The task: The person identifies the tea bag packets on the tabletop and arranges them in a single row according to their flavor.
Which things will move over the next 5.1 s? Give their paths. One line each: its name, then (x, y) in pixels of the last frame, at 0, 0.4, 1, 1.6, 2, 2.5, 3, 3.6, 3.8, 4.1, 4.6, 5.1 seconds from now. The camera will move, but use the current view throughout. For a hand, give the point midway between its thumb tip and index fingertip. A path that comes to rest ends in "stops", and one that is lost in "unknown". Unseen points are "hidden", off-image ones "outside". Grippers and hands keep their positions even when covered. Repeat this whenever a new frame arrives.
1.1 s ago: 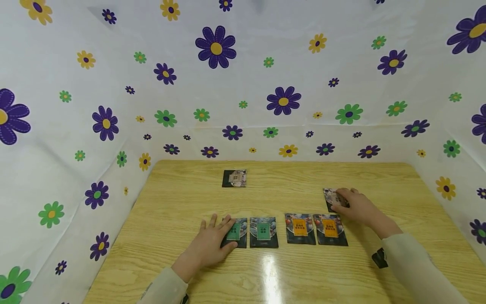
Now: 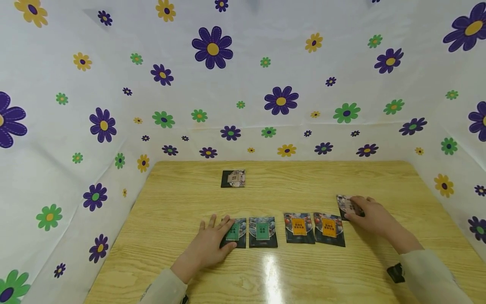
beige and black tea bag packet: (350, 208) (355, 213) (361, 222) (364, 226) stops
right hand: (345, 209) (351, 211) (356, 218) (358, 221) (352, 212) (301, 188) (260, 175) (239, 181) (237, 184) (234, 184) (232, 184) (237, 187)

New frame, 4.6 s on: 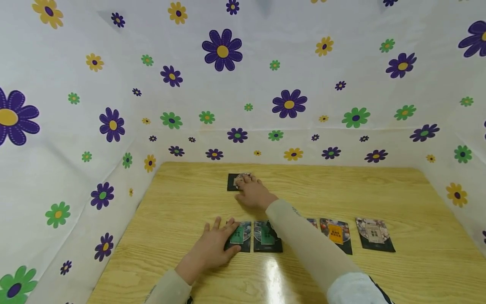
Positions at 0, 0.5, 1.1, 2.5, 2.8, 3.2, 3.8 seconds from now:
beige and black tea bag packet: (239, 182) (245, 187) (250, 189) (283, 190) (295, 192) (312, 193) (345, 195)
right hand: (237, 187) (242, 189) (252, 188) (284, 188) (296, 189) (313, 191) (342, 193)

